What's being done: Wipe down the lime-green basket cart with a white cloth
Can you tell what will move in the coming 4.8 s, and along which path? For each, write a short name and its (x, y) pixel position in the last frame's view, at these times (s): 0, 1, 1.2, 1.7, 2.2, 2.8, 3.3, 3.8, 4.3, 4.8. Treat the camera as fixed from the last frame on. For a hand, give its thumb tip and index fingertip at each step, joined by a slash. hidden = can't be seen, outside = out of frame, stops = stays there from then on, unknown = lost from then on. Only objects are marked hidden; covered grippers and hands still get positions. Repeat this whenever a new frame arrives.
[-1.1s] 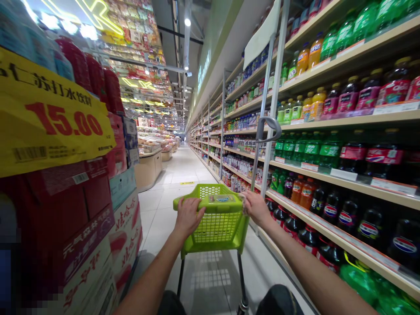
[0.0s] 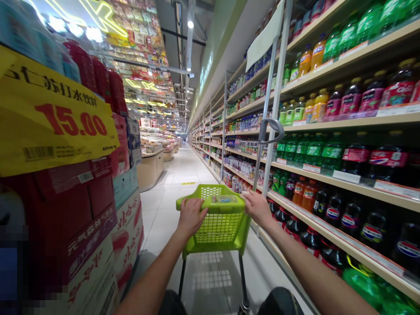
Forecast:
small white cloth: (244, 199) (235, 198) (252, 196) (252, 205) (245, 198) (239, 194) (234, 198) (219, 199) (224, 196) (224, 201)
left hand: (206, 208)/(205, 202) (208, 207)/(207, 202) (209, 207)/(208, 202) (208, 208)/(207, 202) (209, 208)/(208, 202) (211, 209)/(210, 202) (211, 209)/(211, 203) (210, 210)/(209, 204) (224, 203)/(225, 192) (219, 204)/(220, 195)
right hand: (244, 200)/(238, 195) (240, 202)/(234, 195) (251, 196)/(246, 191) (252, 195)/(248, 191) (244, 198)/(240, 197) (240, 196)/(235, 193) (237, 199)/(231, 195) (226, 200)/(220, 196) (228, 191)/(227, 181) (230, 202)/(229, 195)

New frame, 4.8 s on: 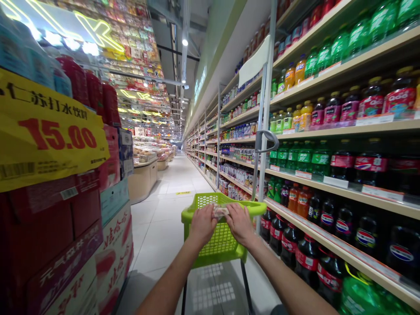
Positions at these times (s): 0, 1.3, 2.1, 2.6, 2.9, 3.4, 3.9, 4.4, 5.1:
small white cloth: (220, 212) (208, 211) (207, 210) (197, 210) (221, 210) (216, 206) (199, 209) (187, 214) (243, 225)
left hand: (215, 215)/(215, 205) (204, 209)/(206, 207) (203, 215)/(208, 209) (199, 212)/(202, 208) (219, 211)/(220, 207) (218, 211)/(217, 207) (199, 208)/(201, 209) (183, 208)/(185, 212) (240, 229)/(242, 226)
right hand: (226, 212)/(225, 205) (221, 222)/(221, 207) (225, 222)/(224, 208) (226, 223)/(224, 209) (226, 223)/(224, 208) (232, 217)/(230, 210) (231, 223)/(228, 212) (235, 223)/(231, 211) (247, 216)/(240, 222)

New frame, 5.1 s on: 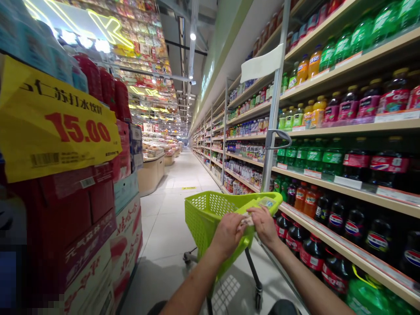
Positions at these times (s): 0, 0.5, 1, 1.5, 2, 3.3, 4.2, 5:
lime-green basket cart: (223, 231) (223, 234) (222, 233) (216, 234) (223, 238) (228, 240) (224, 234) (223, 234)
small white cloth: (247, 220) (245, 221) (259, 222) (235, 223) (224, 229) (193, 228) (232, 222) (287, 207)
left hand: (243, 224)/(246, 221) (241, 223)/(245, 220) (255, 226)/(257, 219) (227, 229)/(231, 220) (219, 234)/(224, 225) (192, 231)/(195, 222) unknown
right hand: (251, 212)/(244, 218) (259, 227)/(258, 232) (274, 218)/(273, 224) (251, 228)/(250, 223) (265, 225)/(264, 222) (249, 235)/(246, 225) (235, 233)/(229, 222) (285, 214)/(281, 204)

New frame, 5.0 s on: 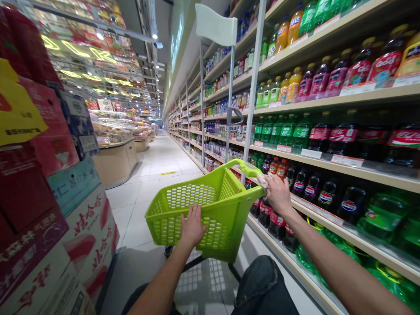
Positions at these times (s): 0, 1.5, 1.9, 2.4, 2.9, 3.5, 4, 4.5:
small white cloth: (262, 181) (220, 222) (199, 216) (183, 225) (155, 245) (151, 221) (178, 208) (202, 215)
left hand: (203, 225)/(200, 206) (196, 234)/(196, 212) (182, 233)/(182, 211) (175, 227)/(175, 218) (160, 239)/(163, 235) (144, 241)/(147, 229) (164, 238)/(168, 224) (183, 236)/(187, 220)
right hand: (261, 187)/(257, 179) (228, 222)/(218, 215) (204, 220)/(196, 213) (195, 225)/(184, 217) (161, 246)/(150, 236) (161, 235)/(153, 228) (186, 225)/(178, 217) (208, 227)/(200, 220)

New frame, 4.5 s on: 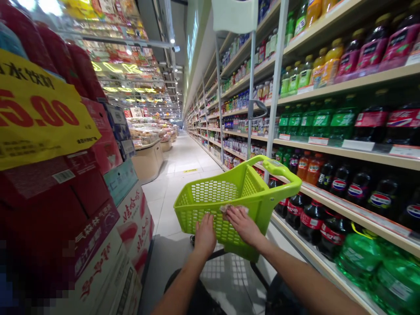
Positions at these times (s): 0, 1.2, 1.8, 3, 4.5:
small white cloth: (226, 211) (273, 185) (283, 181) (270, 194) (283, 172)
left hand: (209, 230)/(212, 215) (224, 219)/(225, 201) (227, 224)/(226, 203) (234, 226)/(232, 205) (237, 208)/(233, 198)
right hand: (233, 223)/(225, 216) (282, 195)/(272, 182) (284, 182)/(281, 184) (257, 201)/(252, 197) (283, 181)/(274, 172)

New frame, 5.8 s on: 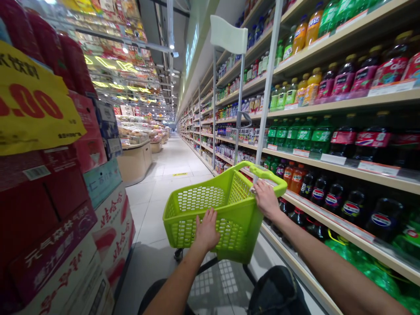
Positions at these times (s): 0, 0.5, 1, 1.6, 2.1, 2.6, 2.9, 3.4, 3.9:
lime-green basket cart: (218, 215) (218, 215) (218, 214) (220, 211) (220, 210) (221, 215) (222, 214) (223, 219) (226, 219)
small white cloth: (255, 186) (254, 184) (238, 195) (234, 221) (202, 213) (182, 218) (180, 219) (179, 222) (188, 222)
right hand: (253, 196)/(248, 187) (253, 197)/(248, 188) (240, 202)/(235, 193) (229, 200)/(229, 188) (231, 210)/(230, 201) (231, 214)/(230, 204) (231, 214)/(230, 204) (233, 219)/(231, 208) (241, 216)/(239, 205)

